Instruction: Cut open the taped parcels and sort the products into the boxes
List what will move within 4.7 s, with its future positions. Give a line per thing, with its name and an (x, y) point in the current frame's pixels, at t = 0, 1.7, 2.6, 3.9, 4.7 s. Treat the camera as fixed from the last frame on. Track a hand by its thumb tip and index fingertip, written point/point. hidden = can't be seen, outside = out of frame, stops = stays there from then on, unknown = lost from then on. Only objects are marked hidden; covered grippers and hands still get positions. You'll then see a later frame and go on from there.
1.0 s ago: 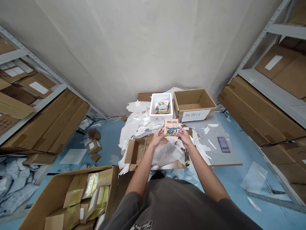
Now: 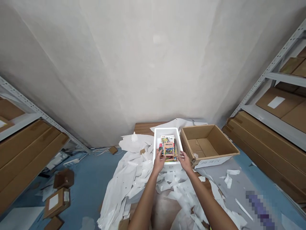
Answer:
translucent white wrapping sheet: (166, 215) (177, 223) (151, 228) outside hidden
small open cardboard box: (128, 222) (128, 222) (152, 229) outside outside
left hand: (168, 155)/(163, 148) outside outside outside outside
right hand: (178, 156)/(179, 152) outside outside unknown

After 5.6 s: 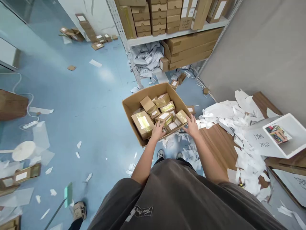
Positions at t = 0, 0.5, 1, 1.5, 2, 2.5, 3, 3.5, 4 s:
small parcel with yellow tape: (182, 117) (182, 117) (180, 118) (177, 114) (188, 123) (235, 158) (242, 154) (242, 152) (236, 145)
left hand: (165, 133)/(165, 122) (176, 125)/(176, 116) (178, 119)/(183, 113) (173, 118)/(178, 107) (181, 128)/(189, 118) (228, 155)/(244, 155) (229, 155)/(238, 146) (237, 156)/(240, 144) (222, 151)/(229, 146)
right hand: (183, 127)/(186, 116) (182, 123)/(183, 113) (181, 123)/(182, 114) (181, 120)/(177, 110) (189, 134)/(187, 122) (228, 163)/(237, 155) (235, 154)/(243, 154) (239, 158)/(255, 157) (225, 154)/(233, 150)

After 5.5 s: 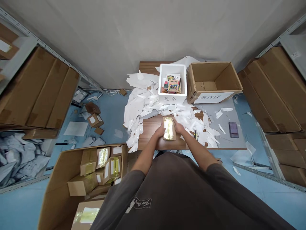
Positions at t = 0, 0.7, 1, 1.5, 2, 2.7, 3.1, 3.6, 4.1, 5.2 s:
black and yellow utility knife: (196, 136) (196, 136) (196, 136) (196, 136) (196, 135) (196, 134) (202, 124) (172, 124) (172, 125) (182, 136)
left hand: (166, 127)/(164, 119) (164, 124)/(163, 121) (165, 129)/(164, 123) (163, 126)/(160, 119) (168, 141)/(167, 124) (169, 139)/(166, 121) (171, 140)/(167, 122) (170, 138)/(167, 122) stops
right hand: (174, 123)/(174, 118) (174, 121)/(175, 119) (177, 128)/(178, 121) (175, 121)/(175, 116) (190, 135)/(191, 129) (196, 136)/(197, 134) (201, 127)/(205, 123) (172, 128)/(172, 121) (171, 131)/(171, 121) (183, 142)/(181, 133)

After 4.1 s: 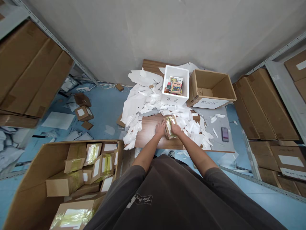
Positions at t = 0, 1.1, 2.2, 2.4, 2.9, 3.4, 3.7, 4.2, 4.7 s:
small parcel with yellow tape: (171, 127) (172, 127) (166, 132) (166, 132) (166, 131) (167, 131) (167, 131) (167, 132) (166, 130)
black and yellow utility knife: (171, 125) (182, 136) (182, 132) (182, 138) (183, 141) (184, 139) (181, 138) (195, 140) (181, 128)
left hand: (169, 136)/(167, 121) (170, 136)/(168, 121) (168, 141)/(171, 133) (168, 141)/(171, 132) (168, 140)/(171, 131) (170, 134)/(169, 124) (170, 131)/(169, 125) (170, 134)/(170, 125) (165, 134)/(160, 126)
right hand: (171, 130)/(171, 121) (182, 141)/(181, 133) (180, 133)/(179, 132) (179, 138)/(179, 140) (178, 140)/(177, 142) (183, 139)/(180, 139) (180, 140)/(179, 137) (193, 140)/(193, 138) (173, 127)/(178, 125)

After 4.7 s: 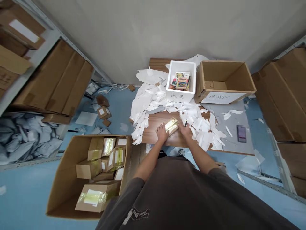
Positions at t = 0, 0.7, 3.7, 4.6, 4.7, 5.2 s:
black and yellow utility knife: (185, 125) (187, 132) hidden (182, 138) (182, 139) (180, 141)
left hand: (169, 130)/(165, 123) (170, 135)/(175, 133) (169, 138)/(172, 126) (171, 139)/(172, 129) (171, 139)/(172, 128) (171, 138)/(172, 126)
right hand: (178, 124)/(184, 122) (179, 133)/(186, 128) unknown

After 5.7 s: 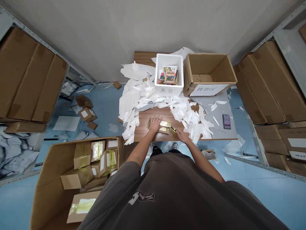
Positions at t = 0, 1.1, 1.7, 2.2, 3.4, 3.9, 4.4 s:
small parcel with yellow tape: (160, 125) (160, 124) (160, 124) (160, 124) (146, 122) (150, 122) (152, 122)
black and yellow utility knife: (175, 131) (173, 129) (186, 130) (189, 130) stops
left hand: (163, 127)/(163, 118) (163, 123)/(162, 118) (163, 124)/(160, 118) (163, 124)/(160, 117) (138, 125)/(135, 119) (147, 128)/(147, 124) (152, 133)/(148, 125)
right hand: (175, 132)/(174, 132) (174, 130)/(174, 128) (188, 126)/(185, 129) (180, 127)/(182, 124) unknown

